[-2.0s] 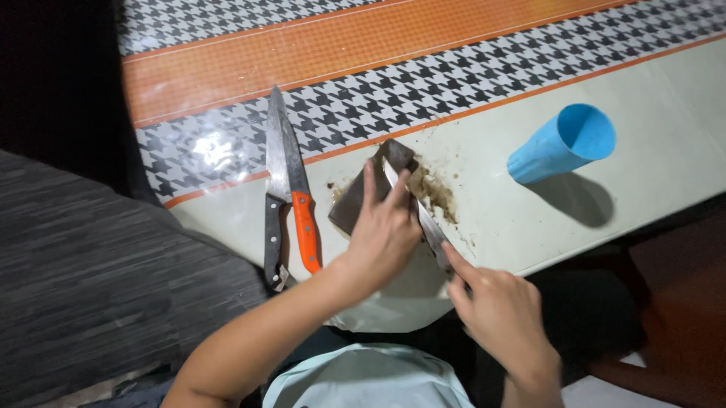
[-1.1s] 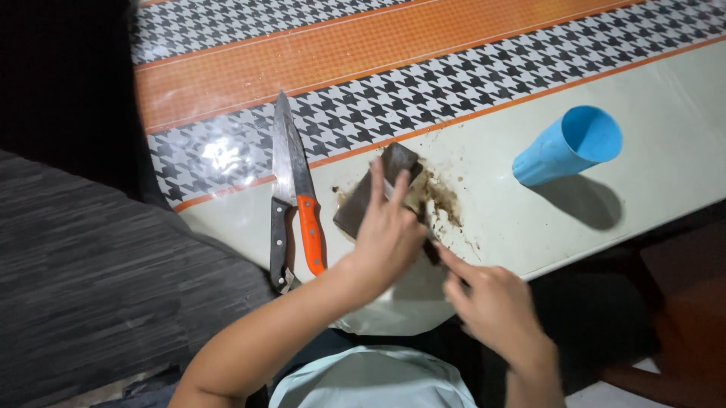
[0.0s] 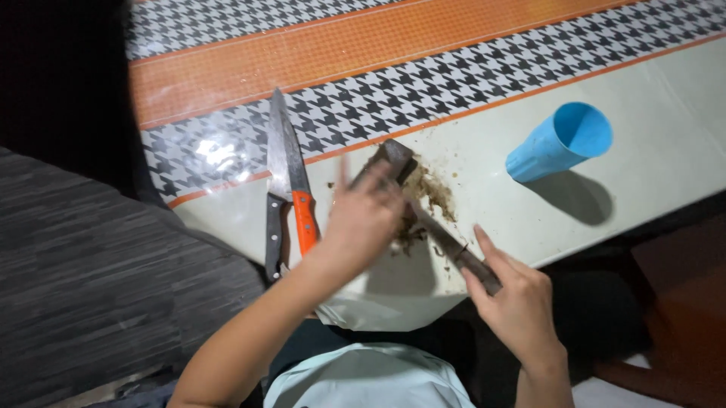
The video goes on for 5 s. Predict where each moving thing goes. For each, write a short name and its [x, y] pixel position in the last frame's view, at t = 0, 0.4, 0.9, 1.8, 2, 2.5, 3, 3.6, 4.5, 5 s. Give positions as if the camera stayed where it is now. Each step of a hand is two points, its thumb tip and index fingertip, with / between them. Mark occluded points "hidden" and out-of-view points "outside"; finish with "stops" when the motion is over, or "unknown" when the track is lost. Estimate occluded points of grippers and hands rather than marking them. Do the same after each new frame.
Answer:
dark-handled knife with a narrow worn blade: [449, 246] [416, 216] [412, 202] [422, 213] [430, 228] [401, 166] [400, 160] [400, 161] [423, 222] [421, 219]
left hand: [382, 218]/[396, 204] [379, 219]/[400, 183] [382, 188]/[391, 175] [385, 191]/[382, 191] [388, 206]/[383, 222] [381, 160]/[386, 146] [377, 156]/[389, 143] [380, 161]/[389, 144] [378, 192]/[387, 177] [373, 190]/[371, 189]
right hand: [467, 270]/[463, 240] [423, 269]/[419, 241] [420, 239]/[419, 210] [430, 257]/[429, 228] [437, 274]/[436, 243] [405, 203]/[400, 175] [407, 198]/[401, 172] [411, 195]/[403, 170] [445, 245]/[424, 221] [436, 240]/[432, 213]

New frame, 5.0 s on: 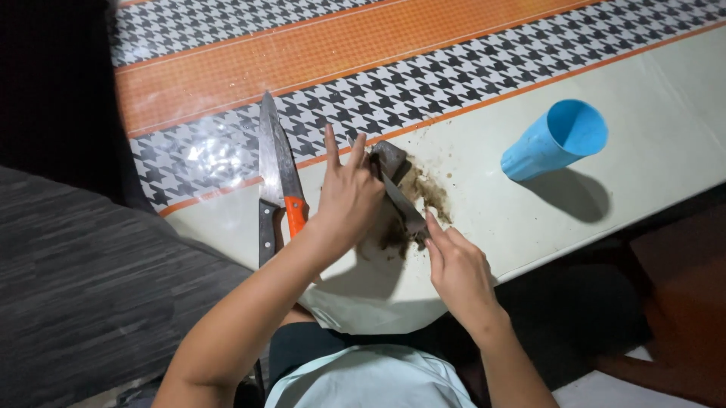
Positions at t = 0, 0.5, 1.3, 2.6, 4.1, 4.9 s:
dark-handled knife with a narrow worn blade: [415, 221] [391, 173] [403, 195] [410, 207] [392, 169] [394, 169]
left hand: [366, 193]/[364, 192] [356, 135]/[357, 132] [370, 152]/[372, 141] [365, 165]/[373, 158] [358, 134]/[360, 125] [358, 138]/[360, 126]
right hand: [430, 242]/[426, 215] [399, 196]/[402, 173] [415, 222]/[419, 191] [419, 226]/[424, 199] [397, 189]/[408, 169] [401, 188]/[412, 168]

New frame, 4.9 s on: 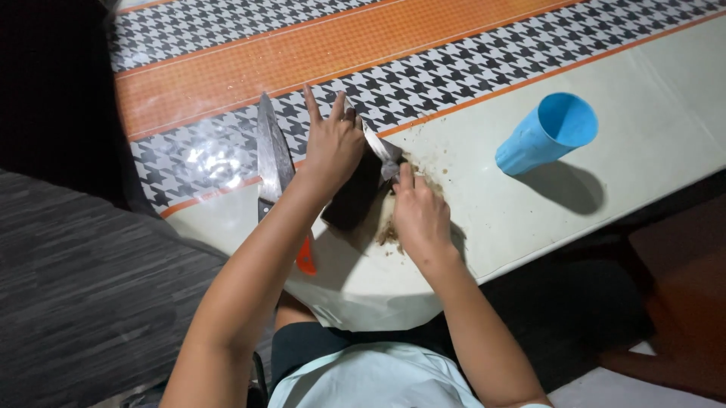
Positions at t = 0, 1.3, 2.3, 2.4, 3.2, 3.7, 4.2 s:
dark-handled knife with a narrow worn blade: [389, 167] [388, 171] [387, 174] [391, 185] [383, 197] [387, 209] [388, 204]
dark rectangular sharpening stone: [363, 189] [363, 180] [384, 191] stops
left hand: [353, 137]/[355, 125] [353, 201]/[343, 190] [376, 180]/[377, 175] [379, 189]/[377, 178] [360, 207]/[372, 185] [369, 216]/[381, 198] [362, 219]/[376, 196]
right hand: [396, 185]/[407, 165] [400, 190]/[406, 169] [411, 205]/[400, 180] [412, 213]/[399, 187] [397, 237]/[395, 208] [401, 247]/[395, 224] [400, 239]/[397, 217]

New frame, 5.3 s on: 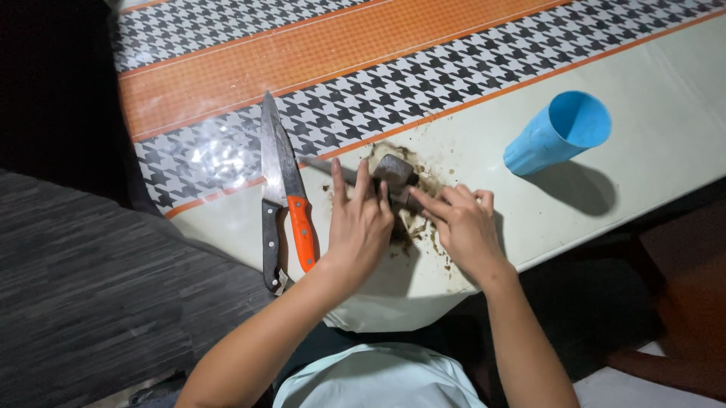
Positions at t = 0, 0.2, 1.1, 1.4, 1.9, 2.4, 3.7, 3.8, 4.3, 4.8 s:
dark-handled knife with a narrow worn blade: [392, 192] [395, 186] [401, 179] [403, 196] [406, 186] [437, 258] [445, 230] [449, 238] [439, 242] [415, 218]
left hand: [376, 217]/[381, 188] [374, 204]/[380, 179] [383, 188]/[388, 167] [380, 203]/[394, 184] [381, 194]/[398, 175] [384, 219]/[404, 188] [328, 188]/[344, 146] [322, 211]/[356, 153] [378, 215]/[398, 179] [370, 191]/[376, 174]
right hand: [423, 213]/[412, 194] [421, 211]/[410, 190] [420, 205]/[415, 182] [413, 236]/[410, 210] [414, 221]/[414, 196] [445, 301]/[443, 265] [478, 264]/[467, 241] [487, 270]/[474, 249] [461, 278]/[451, 245] [435, 247]/[423, 221]

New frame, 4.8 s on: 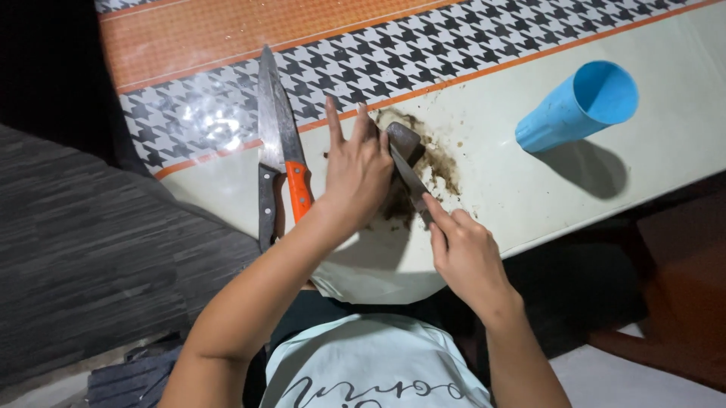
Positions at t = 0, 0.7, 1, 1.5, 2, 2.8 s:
dark-handled knife with a narrow worn blade: [417, 194] [415, 187] [425, 202] [395, 151] [421, 204] [435, 211]
left hand: [372, 164]/[379, 145] [373, 151]/[379, 136] [382, 167]/[385, 154] [359, 117]/[367, 105] [378, 174]/[382, 163] [393, 180]/[405, 158]
right hand: [436, 224]/[426, 197] [433, 220]/[422, 192] [442, 237]/[432, 208] [412, 183]/[404, 158] [443, 238]/[431, 210] [458, 252]/[446, 215]

